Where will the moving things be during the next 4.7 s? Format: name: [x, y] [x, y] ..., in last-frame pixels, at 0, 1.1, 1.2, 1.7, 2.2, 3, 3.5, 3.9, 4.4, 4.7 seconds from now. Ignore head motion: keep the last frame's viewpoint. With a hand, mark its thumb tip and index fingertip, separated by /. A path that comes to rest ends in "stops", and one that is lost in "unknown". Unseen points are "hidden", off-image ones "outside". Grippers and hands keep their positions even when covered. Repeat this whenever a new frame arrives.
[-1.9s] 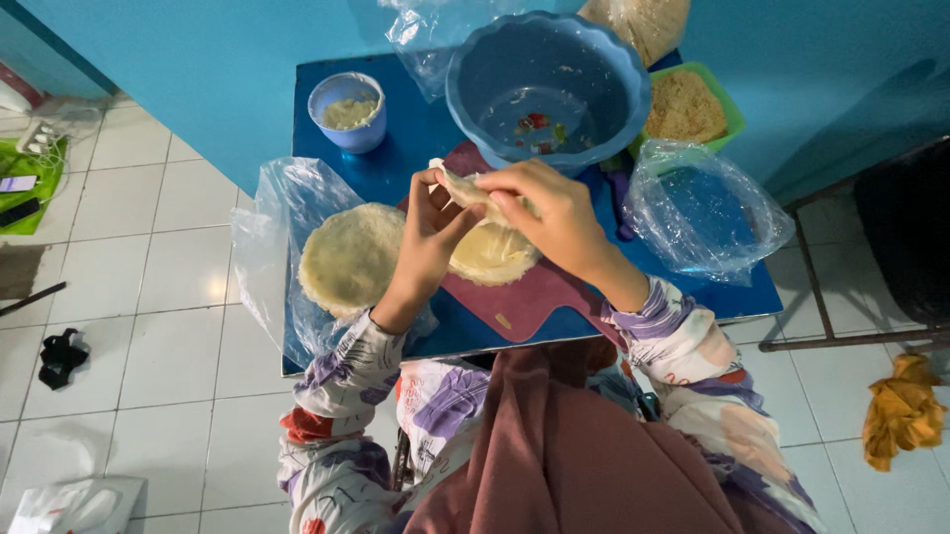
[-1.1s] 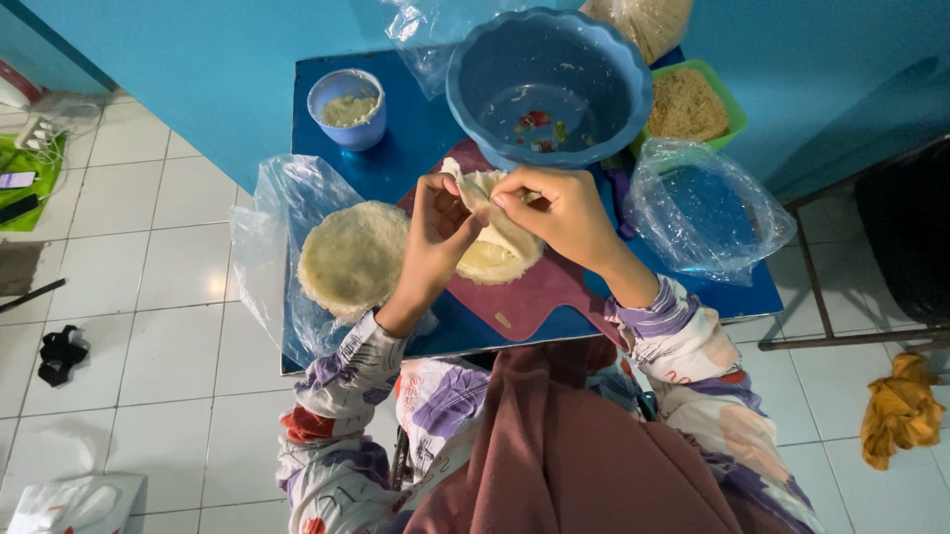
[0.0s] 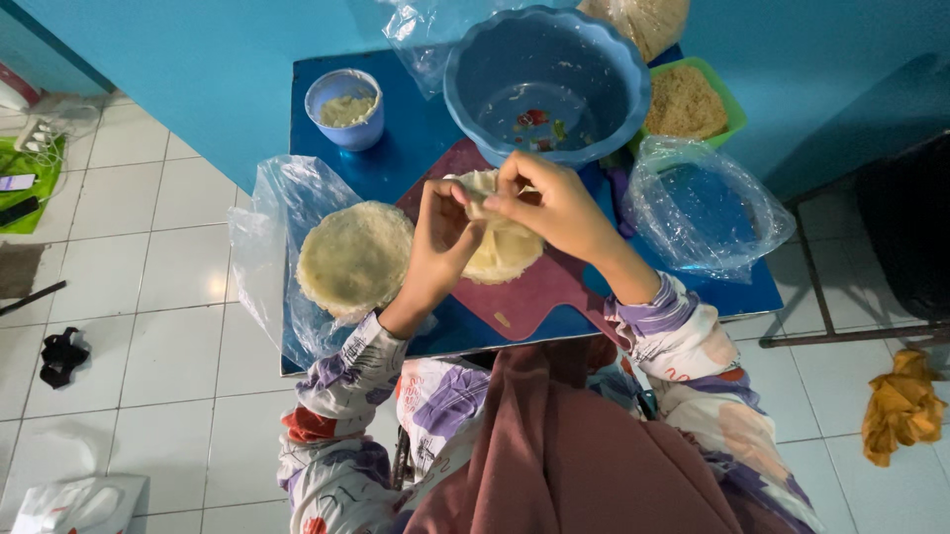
thin round pastry wrapper: [484, 209] [483, 207] [489, 195] [488, 220] [481, 215] [417, 199] [498, 209] [494, 223] [493, 222] [485, 237]
thin round pastry wrapper: hidden hidden hidden [516, 205] [504, 167] [602, 145] [580, 258] [574, 251] [575, 248] [586, 241]
left hand: [481, 228]/[463, 202] [446, 202]/[444, 194] [433, 202]/[433, 197] [476, 205]/[483, 186] [449, 195]/[465, 181] [394, 177]/[412, 181] [457, 173]/[466, 166] [464, 192]/[458, 169] [518, 246]/[516, 194] [519, 261]/[531, 216]
right hand: [488, 202]/[509, 197] [502, 173]/[516, 161] [522, 149]/[534, 145] [530, 170]/[519, 155] [499, 168]/[507, 159] [602, 106]/[626, 78] [524, 223]/[529, 228] [525, 209]/[533, 208] [529, 205]/[528, 195] [555, 214]/[538, 198]

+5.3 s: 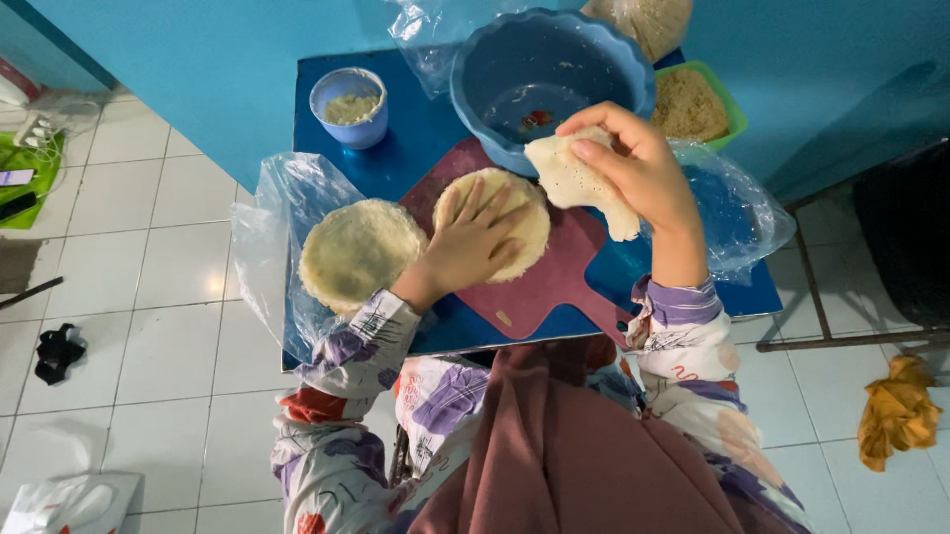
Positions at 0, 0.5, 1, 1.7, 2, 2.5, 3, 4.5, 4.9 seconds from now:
thin round pastry wrapper: [579, 178] [552, 188] [491, 194] [487, 186] [484, 221] [492, 225] [489, 234] stops
left hand: [516, 249]/[529, 208] [463, 169]/[511, 176] [432, 158]/[520, 172] [423, 140]/[477, 143] [459, 190]/[467, 151] [465, 209]/[481, 189] [456, 215]/[474, 177] [414, 279]/[392, 236] [408, 278]/[385, 245]
right hand: [575, 147]/[566, 135] [546, 166]/[536, 123] [533, 208]/[491, 166] [531, 169]/[540, 171] [530, 203]/[537, 191] [545, 208]/[518, 196] [541, 228]/[512, 195] [492, 254]/[470, 220] [472, 277]/[445, 261]

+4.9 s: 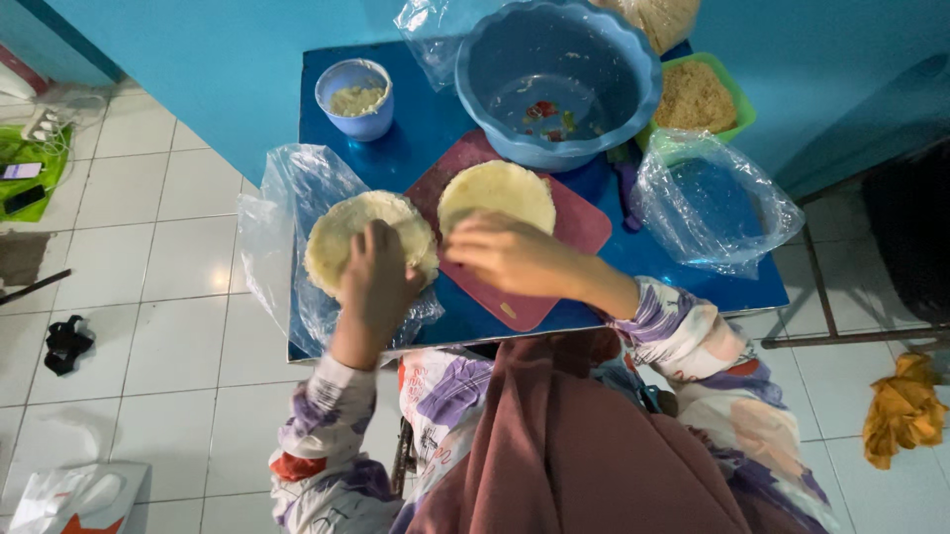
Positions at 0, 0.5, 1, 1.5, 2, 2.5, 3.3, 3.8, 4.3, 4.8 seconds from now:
bunch of thin pastry wrappers: [370, 248] [359, 219] [427, 173] [470, 164] [472, 171] [489, 189] [404, 167] [346, 173] [359, 180] [362, 182]
thin round pastry wrapper: hidden hidden hidden hidden hidden [536, 148] [550, 140] [474, 200] [484, 214] [460, 196]
left hand: [412, 271]/[389, 237] [331, 202]/[321, 201] [376, 160]/[391, 154] [459, 190]/[475, 159] [464, 191]/[471, 179] [462, 196]/[458, 190] [325, 169]/[345, 142] [283, 174]/[306, 148] [298, 171]/[331, 146] [301, 172]/[333, 148]
right hand: [476, 270]/[449, 253] [438, 324]/[410, 276] [494, 182]/[501, 164] [497, 200]/[492, 167] [485, 209]/[491, 172] [553, 116]/[543, 126] [604, 92]/[582, 108] [515, 154]/[496, 166] [518, 212]/[511, 180] [483, 205]/[456, 162]

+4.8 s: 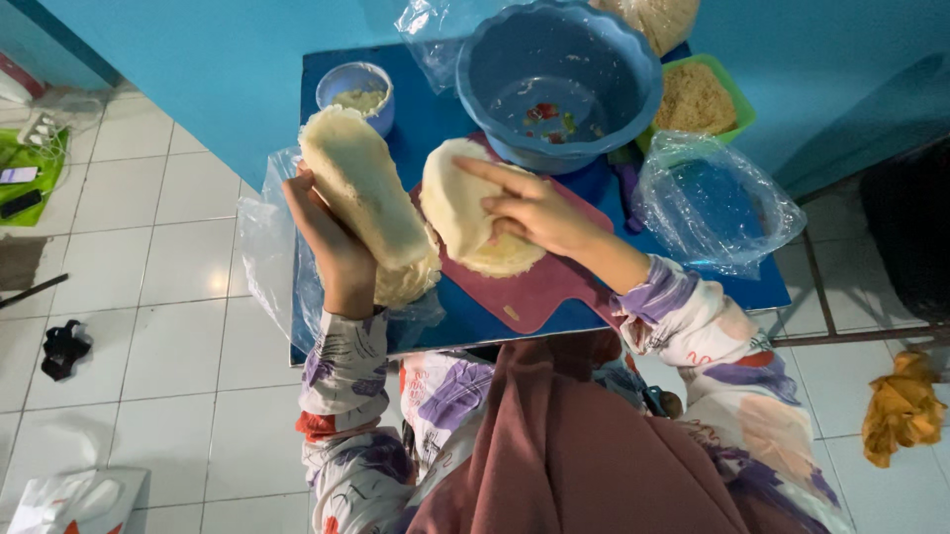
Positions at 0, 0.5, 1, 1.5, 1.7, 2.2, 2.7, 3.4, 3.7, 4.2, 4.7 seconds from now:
bunch of thin pastry wrappers: [364, 185] [369, 189] [371, 189] [383, 192] [408, 177] [438, 153] [431, 159] [469, 190] [463, 194] [448, 179] [452, 187]
thin round pastry wrapper: [466, 200] [490, 213] [492, 214] [492, 216] [495, 249] stops
left hand: [302, 175]/[334, 151] [310, 175]/[342, 152] [313, 176]/[340, 154] [327, 169]/[341, 157] [360, 167]/[363, 160] [385, 170]/[400, 139] [402, 171]/[416, 140] [451, 200]/[439, 158] [463, 206]/[447, 167] [445, 199]/[435, 159] [446, 220]/[442, 173]
right hand: [483, 207]/[457, 164] [519, 228]/[510, 187] [534, 233]/[512, 187] [514, 219]/[503, 201] [464, 252]/[452, 212] [527, 160]/[488, 140] [491, 206]/[498, 179] [471, 189]/[467, 187] [468, 188]/[463, 188] [508, 137]/[502, 145] [485, 169]/[490, 166]

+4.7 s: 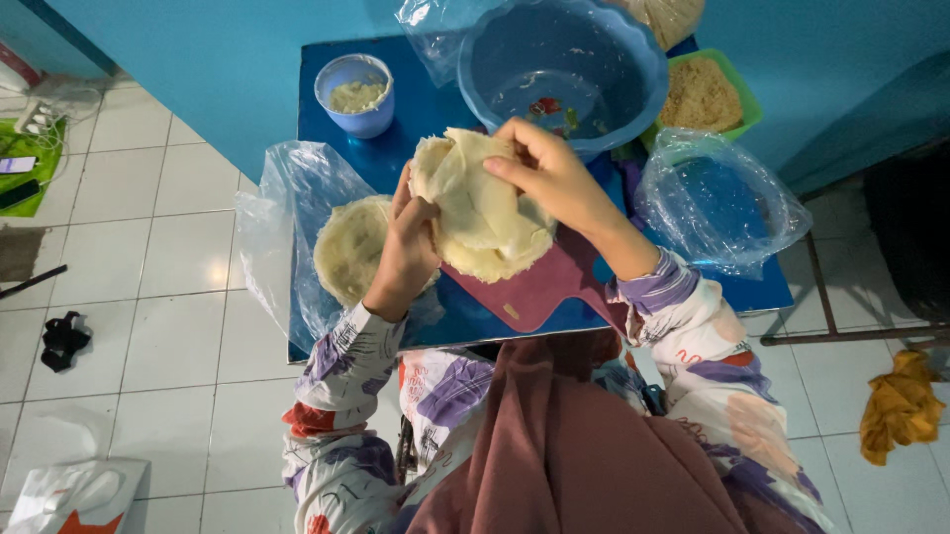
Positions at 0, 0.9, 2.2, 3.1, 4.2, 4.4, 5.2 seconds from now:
bunch of thin pastry wrappers: [453, 182] [440, 178] [446, 190] [361, 198] [368, 198] [368, 198] [401, 174]
thin round pastry wrapper: [487, 190] [490, 198] [534, 142] [484, 183] [490, 210] stops
left hand: [446, 217]/[443, 168] [437, 199]/[440, 152] [392, 173]/[411, 139] [306, 175]/[321, 147] [307, 166]/[345, 141] [308, 165]/[346, 141] [364, 154]/[376, 134]
right hand: [486, 165]/[491, 162] [507, 132]/[515, 126] [565, 89]/[582, 92] [487, 171]/[471, 144] [536, 212]/[531, 168] [539, 214]/[536, 162] [541, 218]/[539, 170]

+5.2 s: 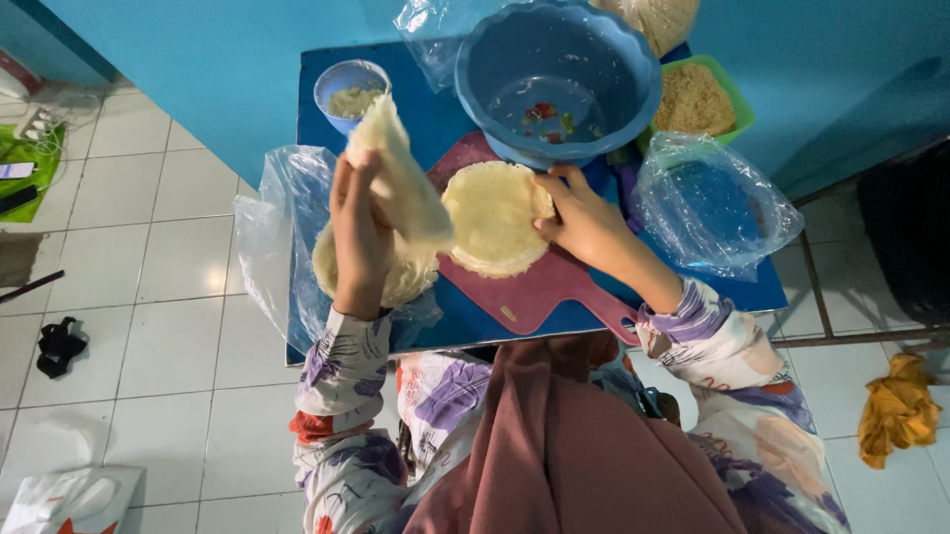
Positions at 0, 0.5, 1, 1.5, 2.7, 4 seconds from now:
bunch of thin pastry wrappers: [399, 178] [444, 185] [474, 195] [445, 176] [387, 216] [392, 227]
thin round pastry wrapper: [494, 217] [495, 247] [495, 247] [495, 247] [495, 247] hidden
thin round pastry wrapper: hidden hidden hidden [518, 175] [562, 198] [491, 215]
left hand: [363, 159]/[374, 138] [419, 176]/[435, 151] [450, 195]/[451, 174] [419, 188]/[436, 156] [342, 192]/[388, 162] [347, 189]/[389, 161]
right hand: [538, 222]/[536, 175] [459, 226]/[470, 191] [493, 163]/[481, 160] [544, 120]/[534, 113] [570, 125]/[566, 133] [532, 208]/[520, 176]

